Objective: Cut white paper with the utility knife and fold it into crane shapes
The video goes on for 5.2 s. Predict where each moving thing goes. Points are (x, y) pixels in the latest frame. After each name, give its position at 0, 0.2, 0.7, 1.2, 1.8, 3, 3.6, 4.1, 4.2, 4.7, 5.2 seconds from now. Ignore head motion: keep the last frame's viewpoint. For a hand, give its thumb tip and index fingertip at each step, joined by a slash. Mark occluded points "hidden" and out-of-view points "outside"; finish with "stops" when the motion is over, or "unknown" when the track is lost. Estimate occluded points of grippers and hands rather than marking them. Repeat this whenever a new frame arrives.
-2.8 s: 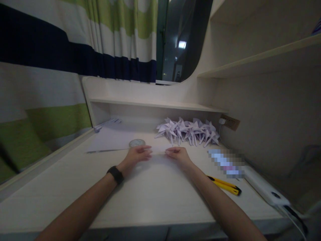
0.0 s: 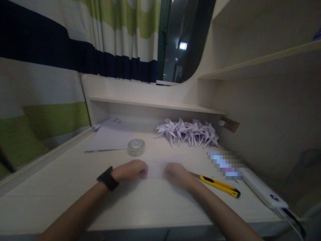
small piece of white paper: (159, 169) (159, 170) (160, 168) (160, 169) (161, 166) (159, 163) (158, 166) (158, 168) (158, 169) (157, 173) (157, 172)
left hand: (143, 175)/(144, 178) (142, 176)/(142, 179) (152, 180)/(151, 176) (149, 176)/(148, 178) (155, 167)/(153, 170) (152, 155)/(150, 159) (152, 162)/(156, 160) (154, 164)/(156, 162) (154, 164)/(156, 163) (156, 163)/(155, 168) (155, 166)/(155, 167)
right hand: (167, 175)/(165, 177) (169, 175)/(168, 176) (169, 171)/(167, 173) (171, 174)/(171, 176) (166, 162)/(168, 170) (168, 157)/(169, 159) (166, 161)/(163, 158) (162, 161)/(161, 161) (161, 162)/(159, 162) (159, 166)/(158, 165) (160, 165)/(160, 164)

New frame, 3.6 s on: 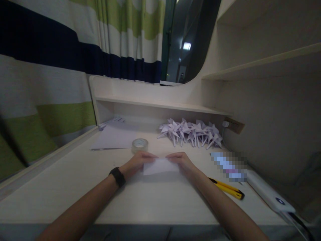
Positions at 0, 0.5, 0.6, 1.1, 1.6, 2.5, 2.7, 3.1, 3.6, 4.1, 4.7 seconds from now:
small piece of white paper: (161, 165) (161, 168) (161, 168) (160, 172) (160, 171) (160, 164) stops
left hand: (156, 161)/(159, 159) (157, 163)/(159, 162) (157, 163)/(159, 162) (159, 162)/(158, 167) (158, 165)/(158, 166) (158, 160)/(158, 162) (157, 160)/(158, 162) (157, 160)/(159, 157) (158, 157)/(159, 161) stops
right hand: (169, 161)/(166, 158) (165, 160)/(164, 160) (164, 161)/(162, 161) (162, 165)/(161, 164) (163, 165)/(163, 163) (166, 161)/(164, 159) (167, 161)/(165, 158) (168, 160)/(165, 156) (168, 162)/(166, 159) (165, 160)/(164, 162) (165, 161)/(164, 159)

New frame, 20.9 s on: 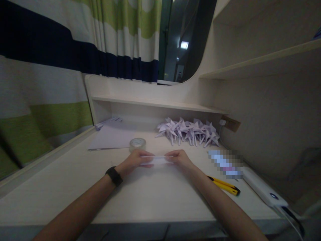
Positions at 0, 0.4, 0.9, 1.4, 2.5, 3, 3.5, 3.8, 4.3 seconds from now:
right hand: (166, 159)/(165, 157) (163, 159)/(162, 158) (162, 161)/(161, 160) (163, 160)/(161, 162) (162, 160)/(160, 161) (162, 161)/(160, 161) (160, 161)/(159, 162) (160, 161)/(158, 162) (160, 164)/(159, 163)

